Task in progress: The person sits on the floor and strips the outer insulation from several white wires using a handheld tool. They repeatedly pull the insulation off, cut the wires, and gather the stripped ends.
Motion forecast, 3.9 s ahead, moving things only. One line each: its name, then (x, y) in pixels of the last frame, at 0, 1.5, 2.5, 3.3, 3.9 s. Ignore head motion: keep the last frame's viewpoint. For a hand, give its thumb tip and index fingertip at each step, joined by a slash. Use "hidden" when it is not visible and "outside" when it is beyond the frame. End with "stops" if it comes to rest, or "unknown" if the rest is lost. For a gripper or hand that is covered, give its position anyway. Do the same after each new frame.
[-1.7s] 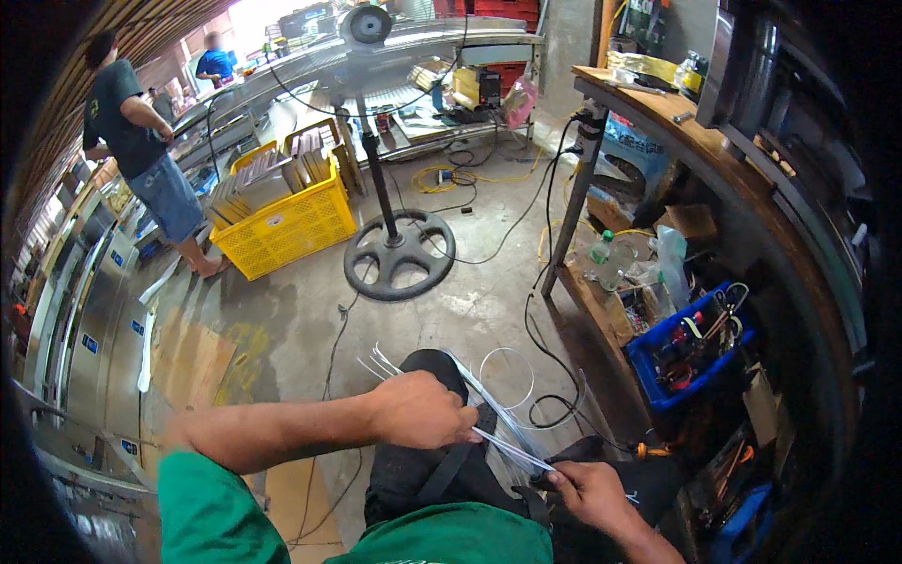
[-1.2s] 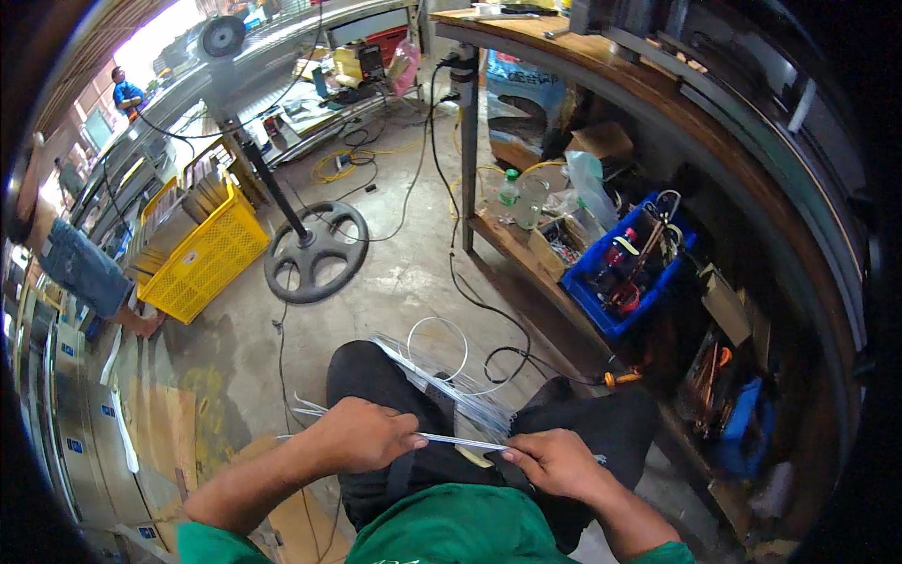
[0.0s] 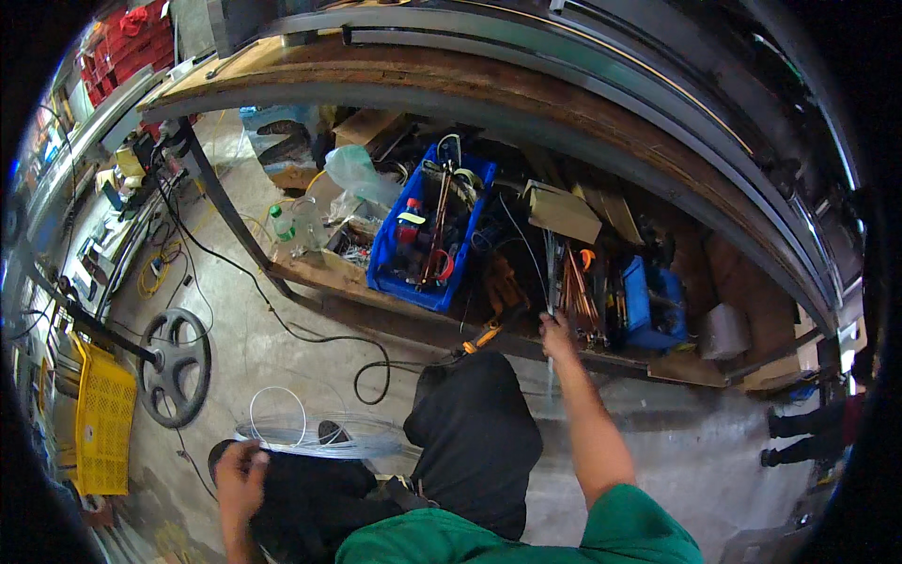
bundle of cut white wires: (550, 296) hidden (167, 409) (154, 455) (144, 482)
left hand: (263, 455)/(256, 443) (365, 443)/(361, 426) (192, 450)/(189, 429) (106, 474)/(103, 436) (95, 468)/(96, 431)

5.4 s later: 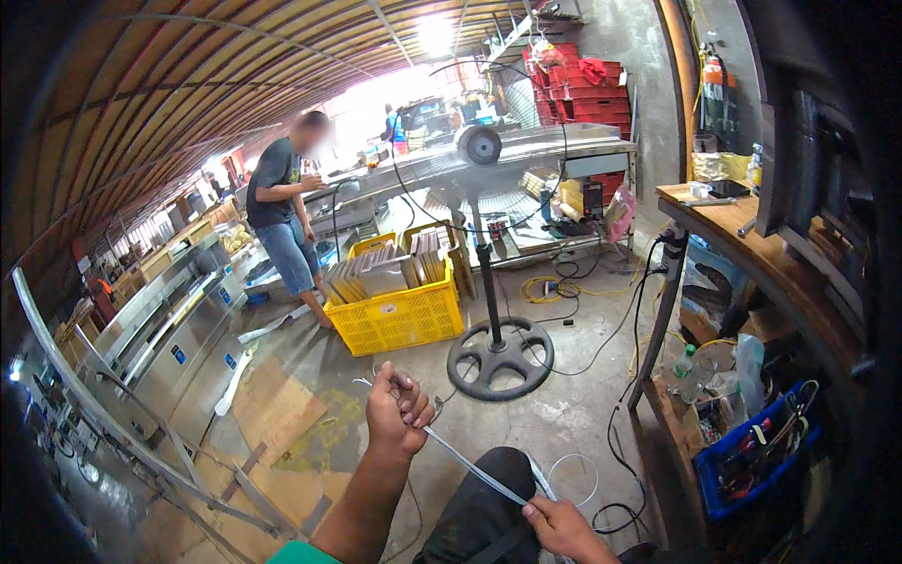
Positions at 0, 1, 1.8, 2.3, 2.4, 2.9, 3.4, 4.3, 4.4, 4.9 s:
bundle of cut white wires: (462, 460) (460, 473) (468, 472) (703, 549) (774, 484) outside hidden outside outside (763, 541)
coil of white wire: (544, 486) (544, 486) (544, 486) (544, 486) (544, 486) (550, 513) (578, 531) (523, 506) (519, 504) (528, 491)
left hand: (384, 363)/(402, 384) (382, 375)/(395, 394) (402, 376)/(402, 364) (558, 445)/(574, 430) (577, 463)/(581, 443) (544, 509)/(551, 489) (571, 528)/(576, 512) (512, 513)/(514, 498) (513, 506)/(511, 495) (517, 503)/(520, 491)
right hand: (524, 510)/(531, 515) (517, 519)/(519, 531) (517, 515)/(519, 523) (705, 557)/outside (745, 555)/outside outside unknown

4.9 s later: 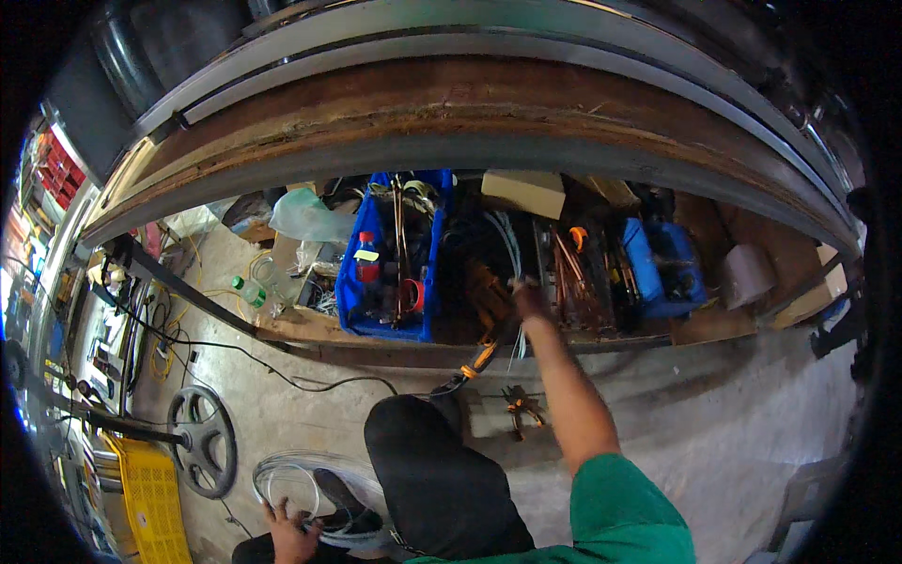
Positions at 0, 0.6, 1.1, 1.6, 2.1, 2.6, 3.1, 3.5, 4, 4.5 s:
bundle of cut white wires: (517, 275) hidden hidden hidden hidden hidden (528, 339) (503, 342) (362, 409) (318, 465)
coil of white wire: (321, 496) (332, 504) (305, 499) (325, 493) (321, 490) (327, 488) (325, 492) (310, 495) (293, 506) (293, 506)
left hand: (318, 528)/(308, 518) (319, 541)/(307, 532) (317, 537)/(310, 526) (315, 540)/(312, 532) (310, 533)/(305, 522) (319, 516)/(307, 507) (319, 501)/(294, 490) (299, 481)/(287, 466) (292, 520)/(256, 494) (355, 531)/(337, 503)
right hand: (512, 280)/(511, 282) (510, 230)/(517, 232) (528, 249)/(534, 251) (526, 254)/(531, 258) (525, 260)/(529, 265) (515, 273)/(519, 279) (536, 366)/(543, 369) (540, 422)/(549, 422) (437, 483)/(449, 470) (401, 532)/(410, 517)

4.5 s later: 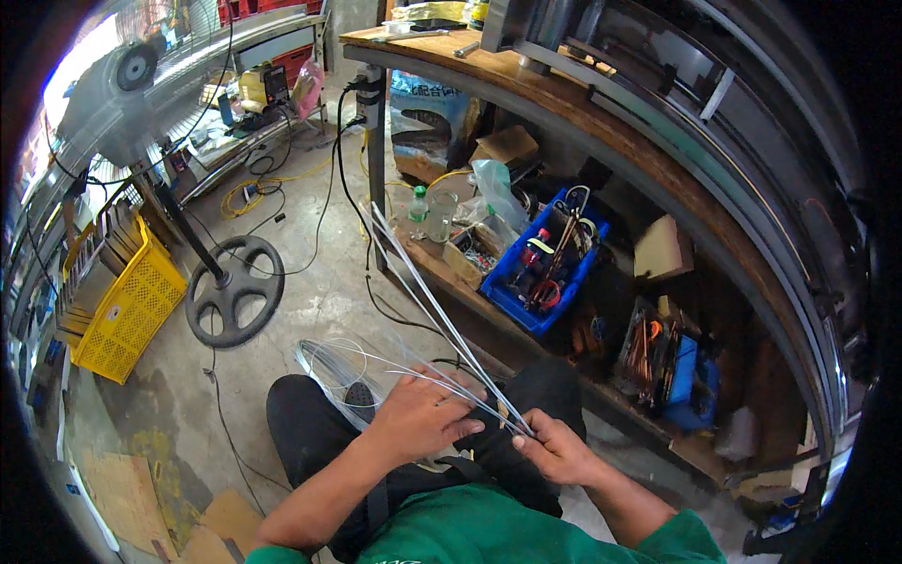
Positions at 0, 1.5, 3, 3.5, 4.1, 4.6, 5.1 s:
bundle of cut white wires: (472, 360) (502, 350) (472, 330) (476, 317) (412, 320) (386, 316) (358, 325)
left hand: (473, 429)/(480, 396) (469, 395)/(474, 392) (477, 377)/(479, 367) (488, 392)/(485, 365) (436, 363)/(442, 354) (439, 355)/(450, 358) (438, 353)/(426, 381)
right hand: (514, 443)/(521, 436) (510, 431)/(512, 433) (497, 430)/(500, 429) (489, 412)/(488, 410) (467, 367)/(459, 352) (451, 380)/(459, 324) (450, 387)/(447, 329)

